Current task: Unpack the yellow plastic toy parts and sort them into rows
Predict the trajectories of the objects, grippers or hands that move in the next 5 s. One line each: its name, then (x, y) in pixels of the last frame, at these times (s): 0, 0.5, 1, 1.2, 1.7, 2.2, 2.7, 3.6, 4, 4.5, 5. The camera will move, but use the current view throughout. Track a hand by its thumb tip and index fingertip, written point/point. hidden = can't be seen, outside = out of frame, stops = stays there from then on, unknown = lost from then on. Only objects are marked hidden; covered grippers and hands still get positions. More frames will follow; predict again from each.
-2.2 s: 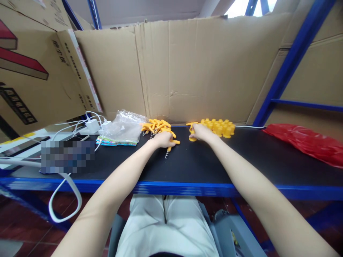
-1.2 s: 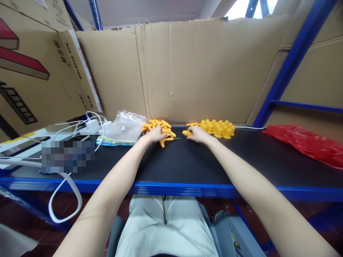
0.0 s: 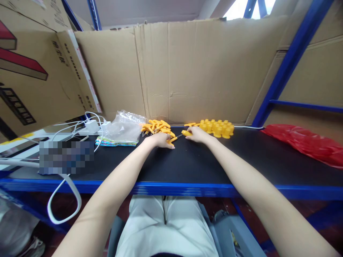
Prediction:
yellow T-handle corkscrew: (172, 141) (174, 141) (167, 125) (167, 130) (168, 133) (169, 133) (169, 131) stops
yellow plastic sleeve: (187, 133) (188, 131) (189, 131) (188, 132) (187, 133) (184, 133) (182, 131) stops
left hand: (174, 149)/(170, 143) (170, 143)/(170, 142) (164, 128)/(163, 127) (164, 133)/(163, 130) (165, 136)/(164, 133) (166, 135)/(165, 132) (167, 134)/(165, 132) (166, 133)/(165, 131) stops
right hand: (186, 138)/(187, 134) (188, 136)/(189, 134) (190, 136)/(190, 133) (191, 136)/(188, 134) (188, 138)/(187, 135) (185, 137)/(183, 134) (182, 135)/(179, 131) (181, 128)/(181, 130) (182, 133)/(182, 128) (181, 131)/(183, 130) (179, 130)/(179, 129)

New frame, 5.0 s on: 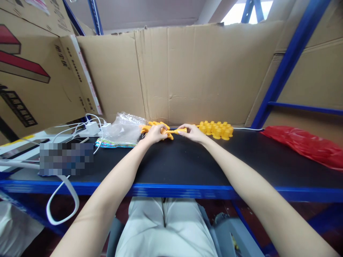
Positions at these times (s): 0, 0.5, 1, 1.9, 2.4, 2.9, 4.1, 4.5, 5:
right hand: (178, 132)/(178, 130) (177, 128)/(179, 134) (179, 135)/(179, 132) (179, 137)/(180, 134) (176, 135)/(178, 137) (176, 132)/(182, 137) (178, 139)/(179, 137) stops

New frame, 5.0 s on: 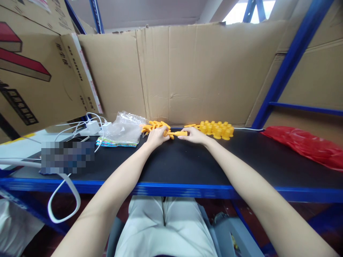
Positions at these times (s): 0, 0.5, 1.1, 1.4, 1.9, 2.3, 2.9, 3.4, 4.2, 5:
yellow T-handle corkscrew: (170, 133) (170, 133) (169, 130) (180, 117) (187, 122) (187, 122) (185, 124) stops
yellow plastic sleeve: (182, 133) (181, 132) (180, 130) (192, 121) (195, 125) (192, 124) (188, 127) (186, 130) (184, 132) hidden
left hand: (168, 136)/(166, 131) (168, 135)/(166, 130) (166, 134)/(163, 123) (164, 132)/(163, 124) (164, 132)/(164, 128) (165, 133)/(164, 128) (164, 133)/(164, 129) (164, 133)/(165, 130) (163, 137)/(165, 137) (165, 138)/(165, 138)
right hand: (178, 137)/(181, 137) (179, 136)/(180, 134) (181, 135)/(181, 128) (192, 126)/(195, 120) (192, 128)/(194, 123) (188, 125)/(192, 122) (183, 127)/(190, 125) (182, 129)/(189, 127) (202, 130)/(202, 129) (178, 137)/(177, 129)

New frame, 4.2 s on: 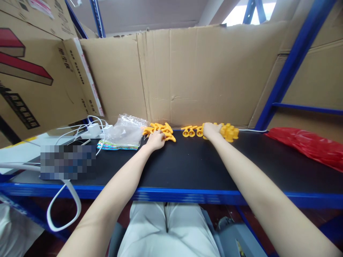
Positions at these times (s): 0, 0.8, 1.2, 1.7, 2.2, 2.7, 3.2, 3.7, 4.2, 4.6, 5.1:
yellow T-handle corkscrew: hidden hidden (164, 131) (166, 130) (167, 127) (161, 125) (167, 128) (168, 135) (169, 133) (168, 133) (171, 135)
left hand: (164, 139)/(166, 140) (166, 141)/(166, 140) (166, 139)/(166, 140) (164, 136)/(166, 133) (165, 133)/(170, 128) (163, 132)/(167, 126) (166, 131)/(167, 130) (163, 135)/(165, 133) (163, 135)/(163, 134) (162, 135)/(162, 134) (168, 138)/(169, 133)
right hand: (204, 132)/(204, 130) (179, 139)/(178, 131) (181, 137)/(183, 131) (183, 138)/(184, 131) (183, 141)/(185, 135) (182, 141)/(185, 135) (185, 141)/(184, 137) (188, 143)/(187, 137) (188, 142)/(186, 136) (188, 140)/(186, 135) (185, 140)/(183, 134)

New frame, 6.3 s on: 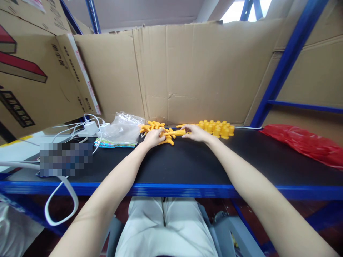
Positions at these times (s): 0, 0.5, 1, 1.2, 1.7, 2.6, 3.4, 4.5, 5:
right hand: (182, 137)/(180, 131) (182, 133)/(180, 130) (181, 127)/(182, 134) (181, 133)/(181, 131) (180, 133)/(180, 130) (181, 126)/(183, 137) (181, 125)/(183, 135) (179, 129)/(179, 132) (183, 124)/(180, 132)

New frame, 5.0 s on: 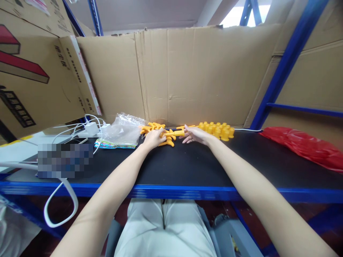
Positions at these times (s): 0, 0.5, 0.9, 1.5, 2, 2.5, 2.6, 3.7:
yellow T-handle corkscrew: (169, 133) (169, 134) (169, 134) (169, 134) (169, 135) (169, 134) (169, 134) (181, 117)
yellow plastic sleeve: (180, 133) (180, 133) (180, 133) (179, 134) (180, 133) (179, 134) (179, 134) (192, 120)
right hand: (184, 125)/(180, 133) (182, 132)/(180, 133) (182, 130)/(181, 135) (182, 129)/(181, 135) (181, 130)/(181, 134) (181, 129)/(181, 135) (181, 129)/(180, 135) (195, 119)/(196, 120)

